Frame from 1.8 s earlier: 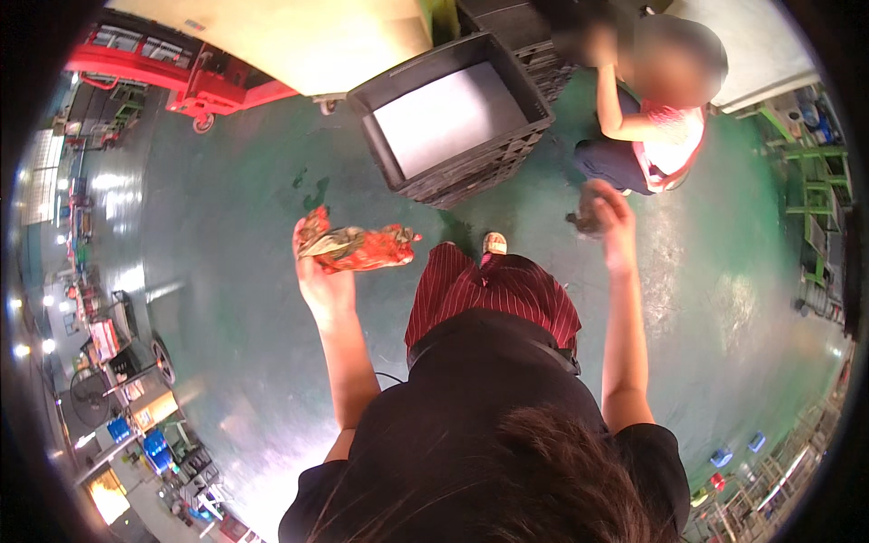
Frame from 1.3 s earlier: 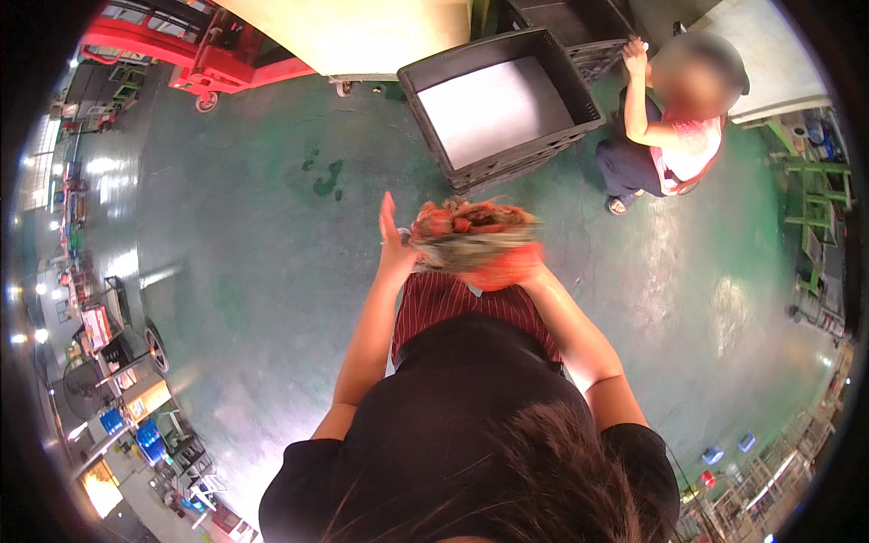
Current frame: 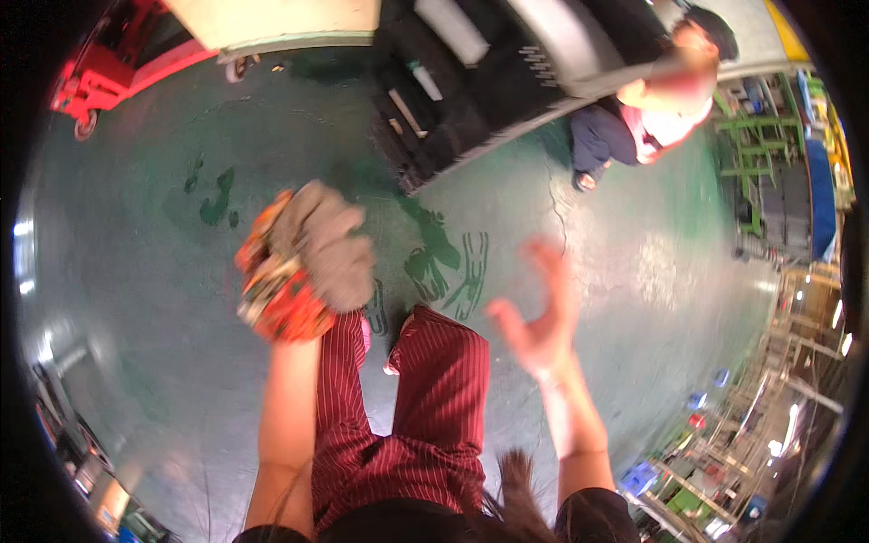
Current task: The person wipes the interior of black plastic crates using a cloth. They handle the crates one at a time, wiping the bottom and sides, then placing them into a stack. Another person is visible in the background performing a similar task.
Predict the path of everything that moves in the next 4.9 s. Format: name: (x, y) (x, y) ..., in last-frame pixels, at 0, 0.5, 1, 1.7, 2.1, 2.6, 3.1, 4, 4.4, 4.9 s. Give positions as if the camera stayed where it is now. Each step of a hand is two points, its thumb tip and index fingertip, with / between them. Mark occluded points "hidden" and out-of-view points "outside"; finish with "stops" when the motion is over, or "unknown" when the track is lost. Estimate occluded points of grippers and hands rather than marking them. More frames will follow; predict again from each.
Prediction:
orange patterned cloth: (276, 282) (364, 258) (378, 297) (391, 257) (408, 259) (412, 257) (391, 253) (388, 247) (422, 250) (422, 240)
gray-brown cloth: (330, 244) (392, 278) (409, 305) (419, 264) (434, 268) (437, 268) (418, 252) (413, 245) (451, 252) (440, 252)
black plastic crate: (557, 41) (618, 182) (640, 299) (531, 330) (503, 348) (503, 348) (503, 348) (503, 348) (545, 349) (546, 355)
left hand: (253, 207)/(287, 172) (365, 240)/(384, 230) (377, 274)/(408, 278) (393, 238)/(410, 238) (414, 237)/(430, 243) (409, 233)/(429, 237) (400, 235)/(414, 232) (388, 230)/(399, 222) (432, 228)/(451, 226) (432, 220)/(450, 220)

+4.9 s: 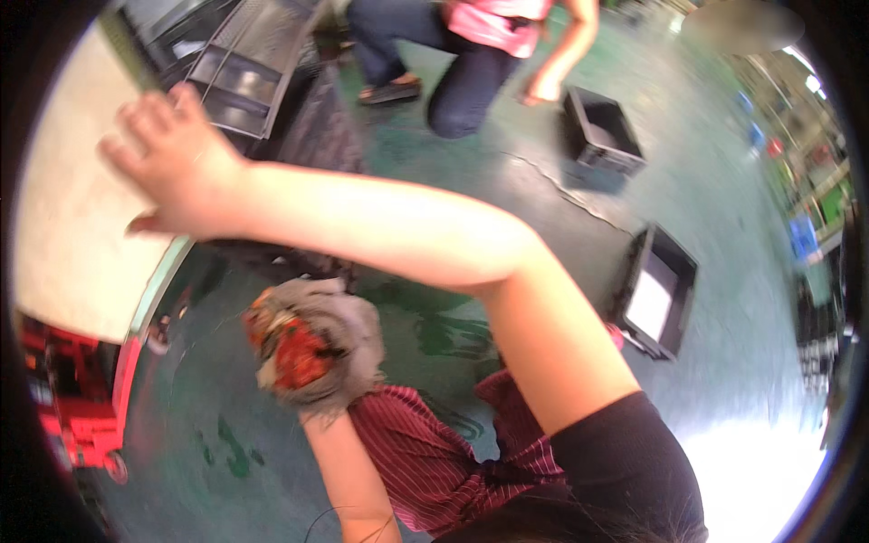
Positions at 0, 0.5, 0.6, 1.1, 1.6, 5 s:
orange patterned cloth: (292, 349) (272, 378) (262, 403) (265, 407) (199, 430) (559, 196)
gray-brown cloth: (339, 337) (306, 366) (297, 375) (285, 377) (267, 396) (520, 251)
white paper sheet: (165, 158) (165, 158) (165, 158) (165, 158) (543, 215) (639, 299)
left hand: (280, 309)/(291, 282) (242, 359)/(255, 324) (238, 383)/(247, 349) (239, 412)/(245, 378) (216, 435)/(195, 397) (496, 255)/(511, 236)
right hand: (144, 216)/(119, 144) (253, 260)/(240, 205) (275, 305)/(237, 260) (523, 279)/(524, 242) (540, 256)/(543, 242) (492, 275)/(506, 225)

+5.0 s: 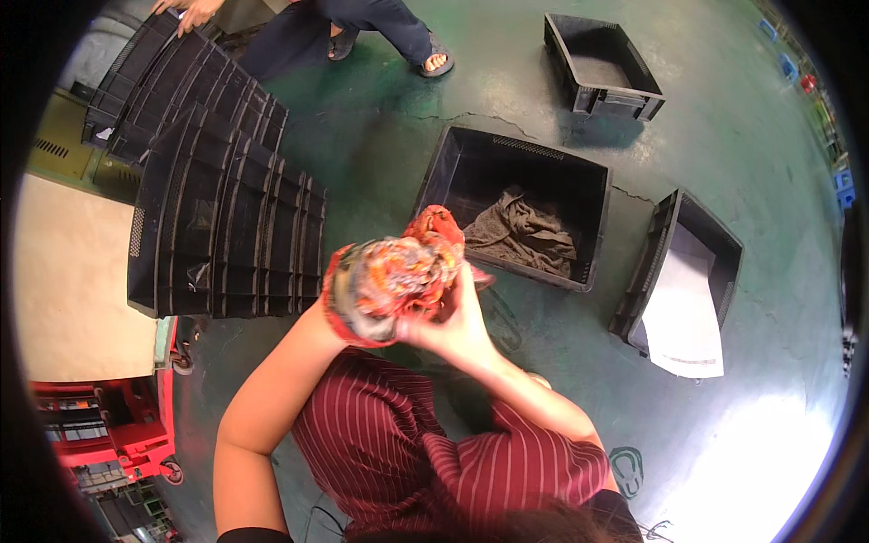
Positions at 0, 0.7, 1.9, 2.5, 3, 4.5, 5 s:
orange patterned cloth: (396, 276) (613, 76) (602, 114) stops
gray-brown cloth: (523, 235) (523, 235) (558, 307) (515, 306) (483, 300) (495, 353) (449, 281)
black plastic crate: (516, 208) (516, 208) (553, 284) (524, 314) (523, 310) (527, 317) (521, 313)
left hand: (411, 303)/(433, 272) (273, 439)/(265, 395) (477, 269)/(462, 249) (451, 311)/(428, 294) (464, 316)/(429, 293) (467, 316)/(437, 289) (458, 317)/(418, 278)
right hand: (403, 335)/(439, 246) (607, 66)/(621, 48) (575, 294)/(606, 275) (531, 289)/(522, 272) (455, 293)/(454, 273) (481, 370)/(469, 358) (444, 278)/(443, 262)

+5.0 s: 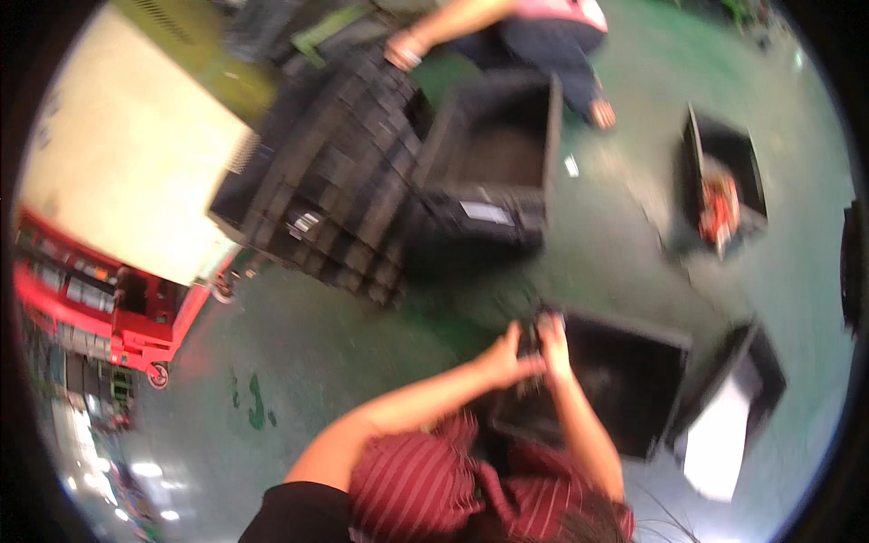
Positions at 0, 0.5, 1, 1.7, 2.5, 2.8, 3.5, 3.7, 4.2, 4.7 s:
gray-brown cloth: (540, 330) (550, 329) (533, 383) (536, 398) (586, 350) (630, 396) (609, 416) (617, 415) (603, 371) (525, 311)
black plastic crate: (595, 384) (600, 379) (594, 382) (597, 384) (591, 385) (592, 390) (584, 384) (584, 387) (557, 378) (568, 388)
left hand: (543, 368)/(518, 318) (540, 357)/(529, 327) (531, 351)/(522, 327) (533, 348)/(525, 328) (530, 346)/(525, 328) (533, 348)/(529, 327) (517, 357)/(511, 338) (517, 357)/(513, 339) (483, 330)/(481, 318) (510, 345)/(499, 327)
right hand: (542, 327)/(544, 311) (537, 352)/(546, 323) (535, 397)/(527, 384) (550, 417)/(540, 411) (581, 369)/(583, 351) (646, 384)/(649, 378) (612, 424)/(616, 419) (627, 426)/(625, 420) (616, 368)/(621, 355) (521, 327)/(524, 303)

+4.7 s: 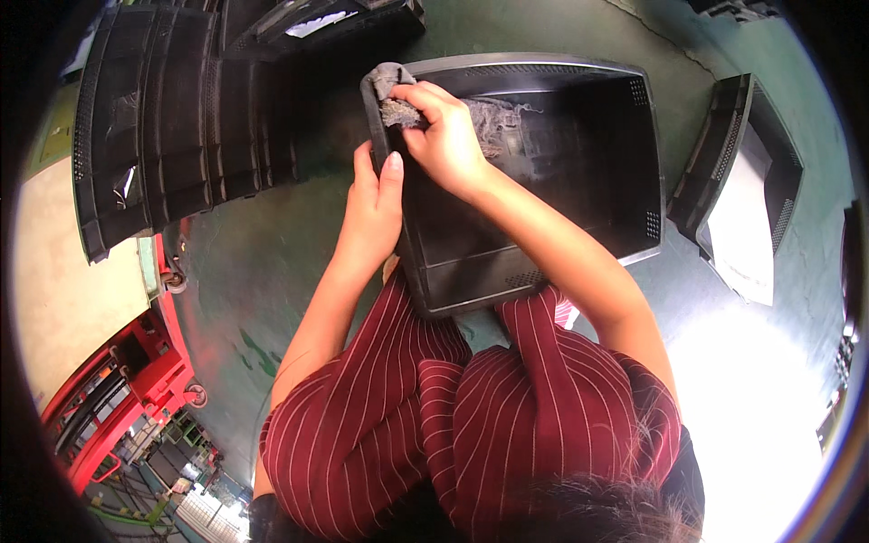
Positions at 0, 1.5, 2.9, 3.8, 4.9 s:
gray-brown cloth: (401, 102) (500, 104) (524, 190) (513, 131) (363, 93)
black plastic crate: (516, 183) (410, 175) (458, 176) (451, 162) (446, 140)
left hand: (395, 156)/(381, 138) (361, 121)/(340, 12) (364, 164)/(322, 55) (325, 180)/(281, 85) (312, 165)/(277, 211)
right hand: (408, 124)/(393, 91) (531, 119)/(530, 83) (519, 220)/(520, 214) (473, 106)/(474, 89) (360, 70)/(360, 40)

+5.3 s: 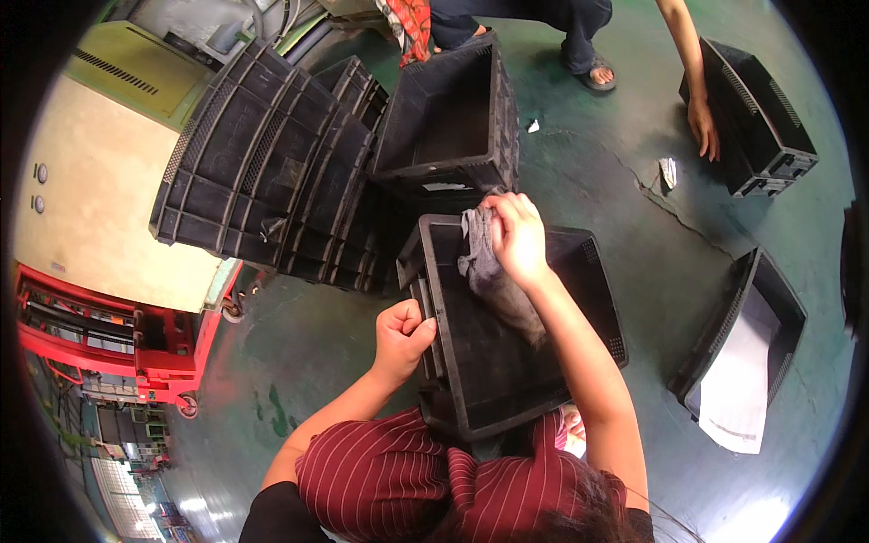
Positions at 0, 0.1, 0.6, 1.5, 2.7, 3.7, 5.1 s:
gray-brown cloth: (492, 267) (501, 265) (585, 319) (506, 272) (423, 339) (422, 344) (453, 402)
black plastic crate: (513, 323) (511, 321) (504, 313) (619, 312) (571, 308) (586, 312) (579, 328)
white paper sheet: (737, 376) (737, 376) (737, 376) (737, 376) (690, 312) (596, 309) (607, 328)
left hand: (433, 320)/(400, 332) (435, 320)/(402, 334) (428, 302)/(402, 319) (506, 323)/(507, 311) (405, 301)/(410, 310) (404, 308)/(429, 310) (481, 414)/(486, 379)
right hand: (498, 217)/(490, 206) (509, 217)/(505, 203) (626, 357)/(629, 358) (510, 315)/(510, 306) (738, 384)/(735, 355) (675, 271)/(699, 241) (687, 324)/(691, 322)

